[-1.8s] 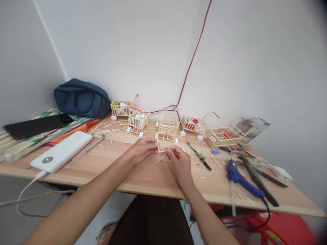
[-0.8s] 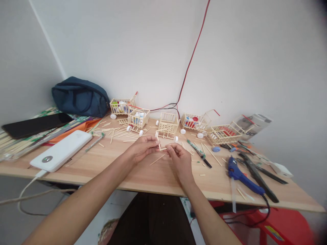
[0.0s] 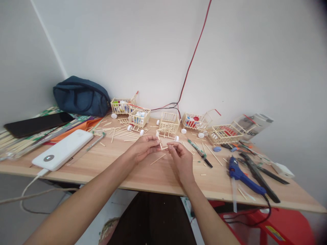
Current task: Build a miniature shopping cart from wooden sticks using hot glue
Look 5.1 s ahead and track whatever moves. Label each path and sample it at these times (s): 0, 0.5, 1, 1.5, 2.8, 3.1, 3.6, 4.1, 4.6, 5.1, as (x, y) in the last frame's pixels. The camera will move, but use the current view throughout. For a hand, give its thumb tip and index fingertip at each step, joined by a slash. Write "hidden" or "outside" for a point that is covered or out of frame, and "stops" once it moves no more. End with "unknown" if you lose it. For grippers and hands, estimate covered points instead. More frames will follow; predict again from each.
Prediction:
left hand: (162, 142)/(160, 141) (162, 142)/(161, 141) (163, 142)/(161, 141) (163, 142)/(160, 142) (167, 143)/(163, 143) (160, 138)/(159, 133) (155, 143)/(154, 142) (155, 146)/(154, 146) (154, 147)/(154, 146) (152, 147)/(153, 147)

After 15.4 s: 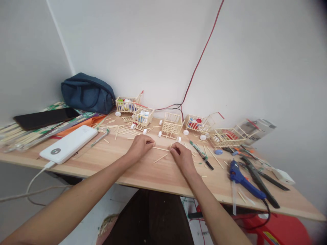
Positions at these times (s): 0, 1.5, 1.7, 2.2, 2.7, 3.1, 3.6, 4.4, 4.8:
thin wooden stick: (160, 159) (160, 159) (160, 159) (160, 159) (160, 159) (163, 162) (165, 163) stops
right hand: (171, 149)/(173, 152) (171, 149)/(172, 152) (171, 148)/(173, 152) (170, 149)/(171, 152) (173, 154)/(169, 153) (162, 161)/(161, 163) (165, 162)/(164, 163) (243, 184)/(244, 179) (243, 182)/(244, 178)

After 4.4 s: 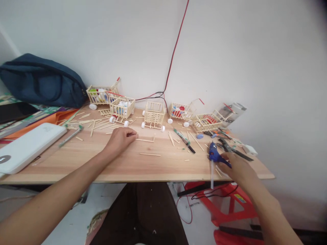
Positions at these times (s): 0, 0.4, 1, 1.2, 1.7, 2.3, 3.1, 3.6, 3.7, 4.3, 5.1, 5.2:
blue hot glue gun: (216, 156) (216, 156) (220, 153) (233, 151) (225, 144) (184, 134) (164, 134) (162, 136) (163, 135) (176, 141) (180, 143) (181, 143)
right hand: (220, 163)/(221, 158) (220, 161)/(221, 158) (220, 158)/(222, 155) (230, 157)/(230, 156) (215, 149)/(210, 149) (179, 141)/(174, 142) (164, 139)/(159, 144) (163, 141)/(158, 146) (163, 141)/(159, 146) (176, 147)/(169, 150) (181, 149)/(173, 152) (181, 149)/(174, 152)

